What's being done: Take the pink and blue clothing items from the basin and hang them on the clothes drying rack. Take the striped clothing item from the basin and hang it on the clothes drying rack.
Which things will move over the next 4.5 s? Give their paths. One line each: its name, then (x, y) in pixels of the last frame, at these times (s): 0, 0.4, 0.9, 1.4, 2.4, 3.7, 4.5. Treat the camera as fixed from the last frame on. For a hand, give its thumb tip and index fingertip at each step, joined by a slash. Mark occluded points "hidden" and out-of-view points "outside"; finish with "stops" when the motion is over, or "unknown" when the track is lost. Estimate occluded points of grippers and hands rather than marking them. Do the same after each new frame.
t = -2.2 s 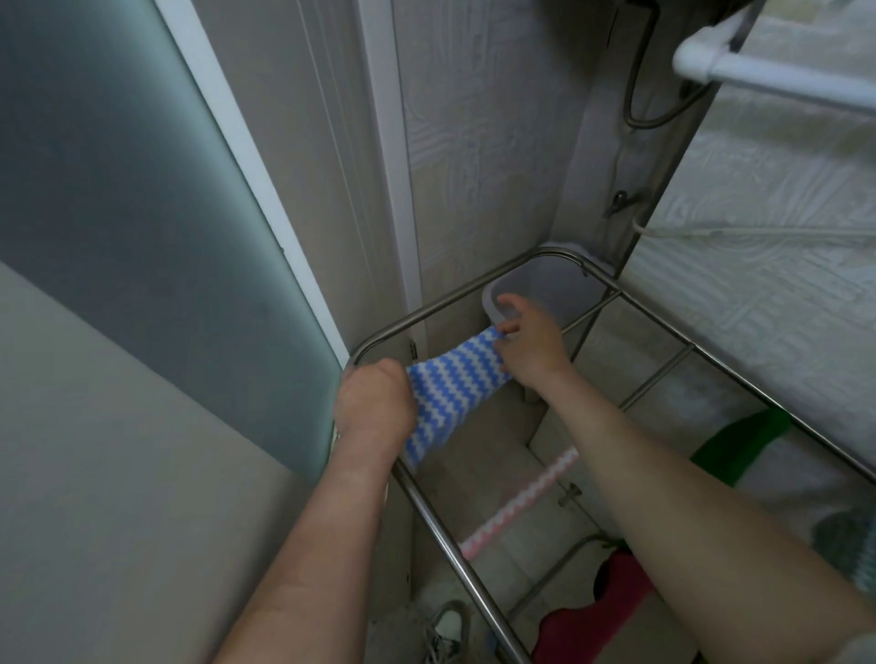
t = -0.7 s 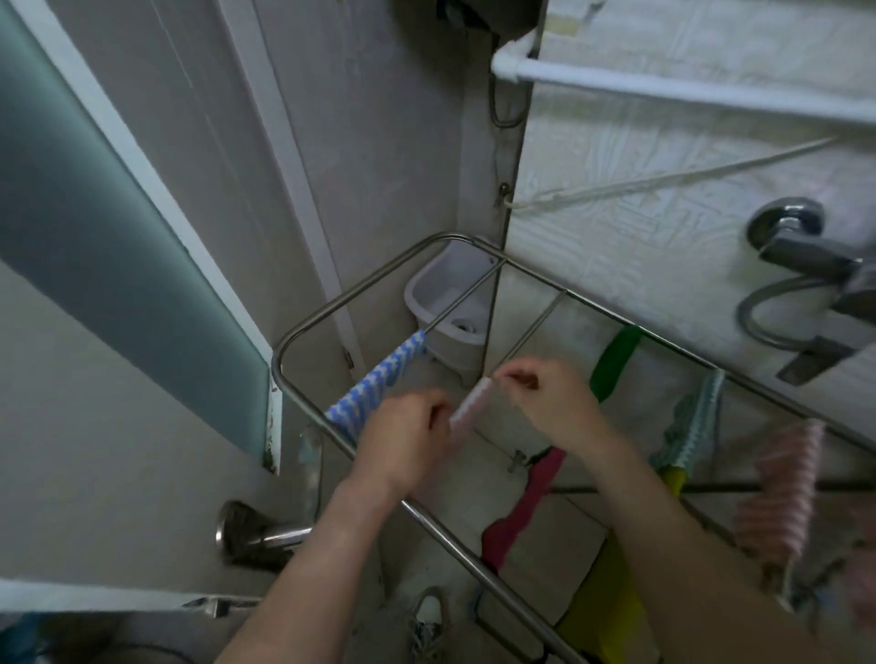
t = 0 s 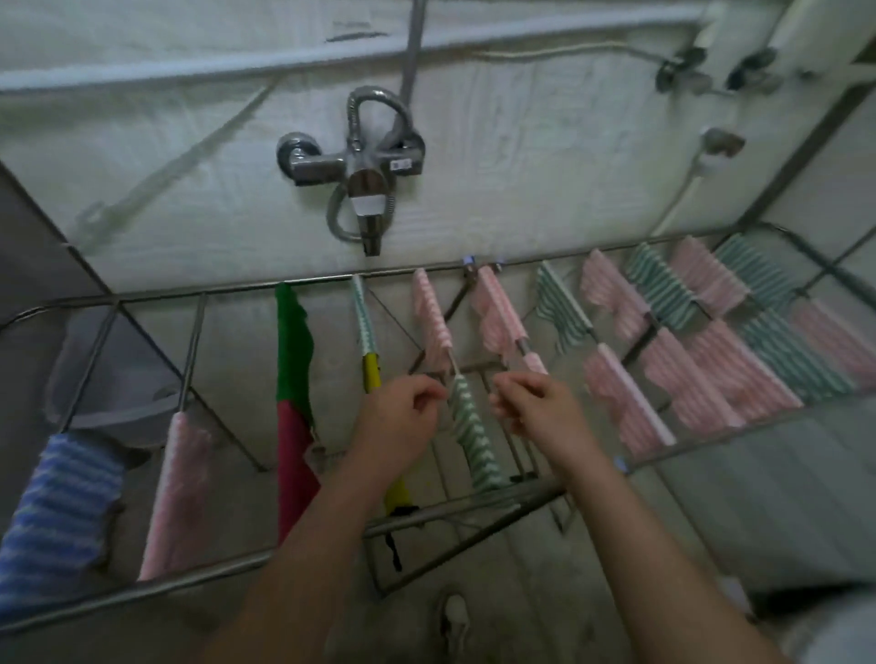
green and white zigzag cloth: hidden outside outside outside outside (843, 627) (691, 409)
left hand: (432, 398)/(448, 397) (656, 512)/(652, 489) outside outside outside outside (696, 364)/(709, 382)
right hand: (500, 381)/(488, 385) (780, 555)/(760, 536) outside outside outside outside (783, 394)/(758, 411)

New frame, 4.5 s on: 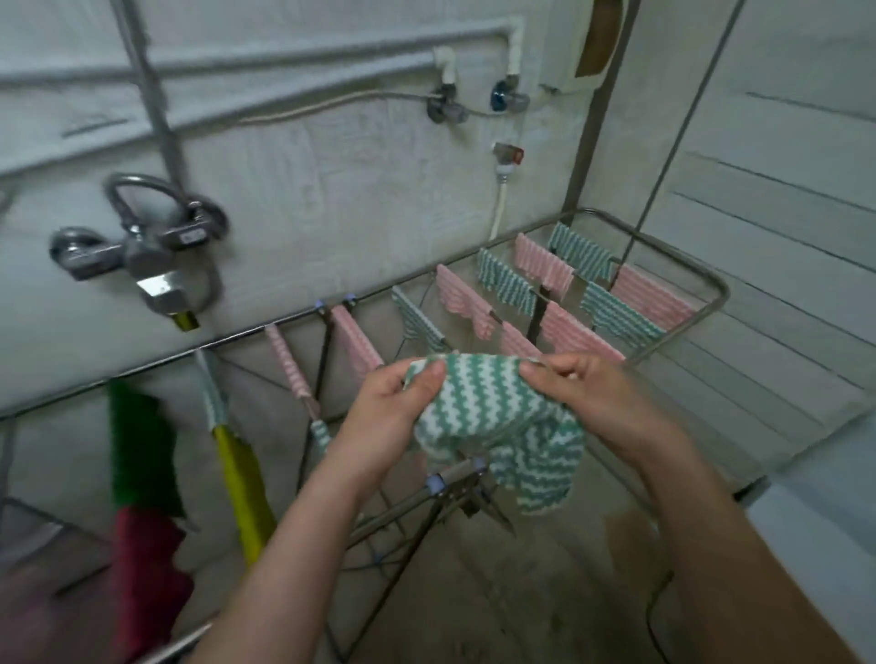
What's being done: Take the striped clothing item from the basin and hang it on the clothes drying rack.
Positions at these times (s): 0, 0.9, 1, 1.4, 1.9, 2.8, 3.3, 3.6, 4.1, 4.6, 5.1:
green and white zigzag cloth: (472, 400) (46, 489) outside outside (5, 488) outside outside stops
green and white zigzag cloth: (543, 463) (154, 443) (89, 442) (38, 422) (39, 466) outside outside outside outside outside outside
left hand: (442, 366)/(462, 376) outside outside outside outside outside outside outside outside outside outside
right hand: (515, 370)/(508, 389) (75, 361)/(60, 386) (11, 355)/outside outside outside outside outside outside outside outside outside

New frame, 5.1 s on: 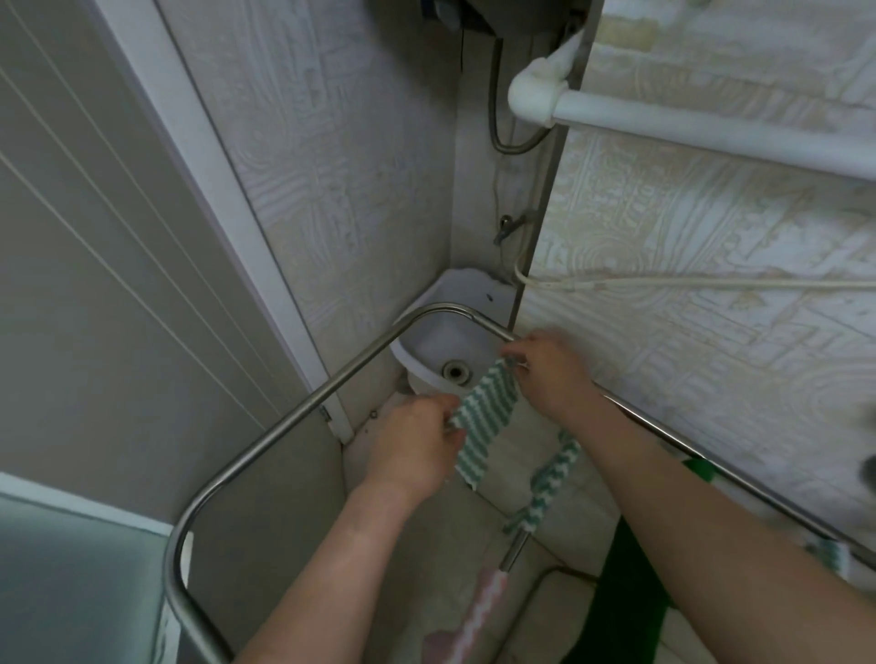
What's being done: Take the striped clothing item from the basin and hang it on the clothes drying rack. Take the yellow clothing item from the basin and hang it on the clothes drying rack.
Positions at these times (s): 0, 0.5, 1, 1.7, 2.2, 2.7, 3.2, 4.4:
green and white zigzag cloth: (546, 485) (546, 485) (544, 495) (570, 504) stops
left hand: (459, 424)/(465, 403) (454, 427)/(475, 405) (505, 520)/(516, 481) outside unknown
right hand: (510, 361)/(499, 353) (514, 370)/(508, 331) (563, 447)/(555, 408) outside unknown

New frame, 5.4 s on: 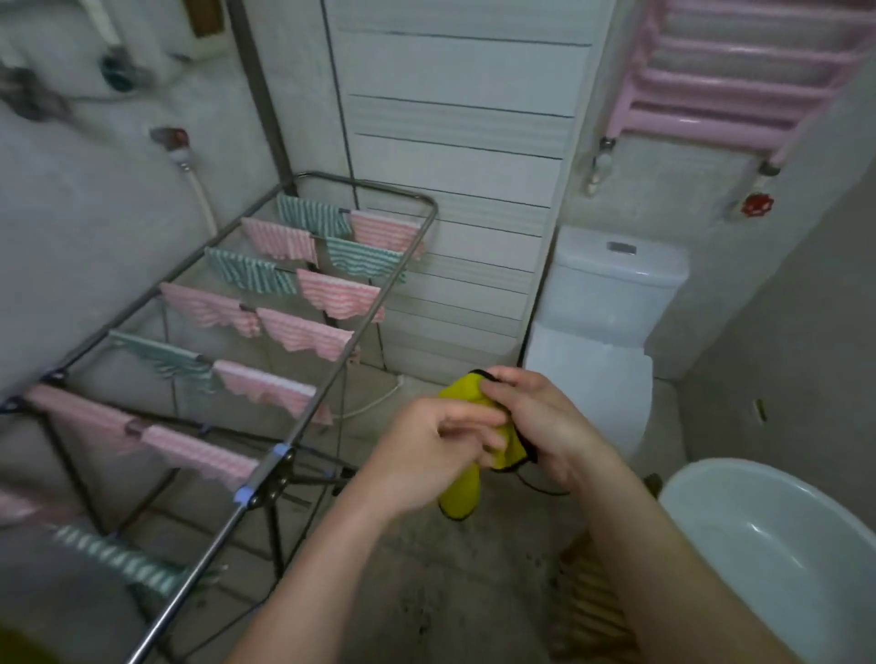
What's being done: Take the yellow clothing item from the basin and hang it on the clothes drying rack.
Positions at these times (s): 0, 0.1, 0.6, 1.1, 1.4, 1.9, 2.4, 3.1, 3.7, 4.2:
yellow cloth with black trim: (479, 438) (436, 447) (273, 492) (69, 553) outside outside outside outside outside outside
left hand: (475, 431)/(502, 407) (416, 398)/(422, 367) (238, 440)/(219, 455) outside outside unknown
right hand: (475, 383)/(465, 390) (420, 396)/(404, 398) (321, 415)/(312, 428) (90, 359)/(89, 387) outside unknown

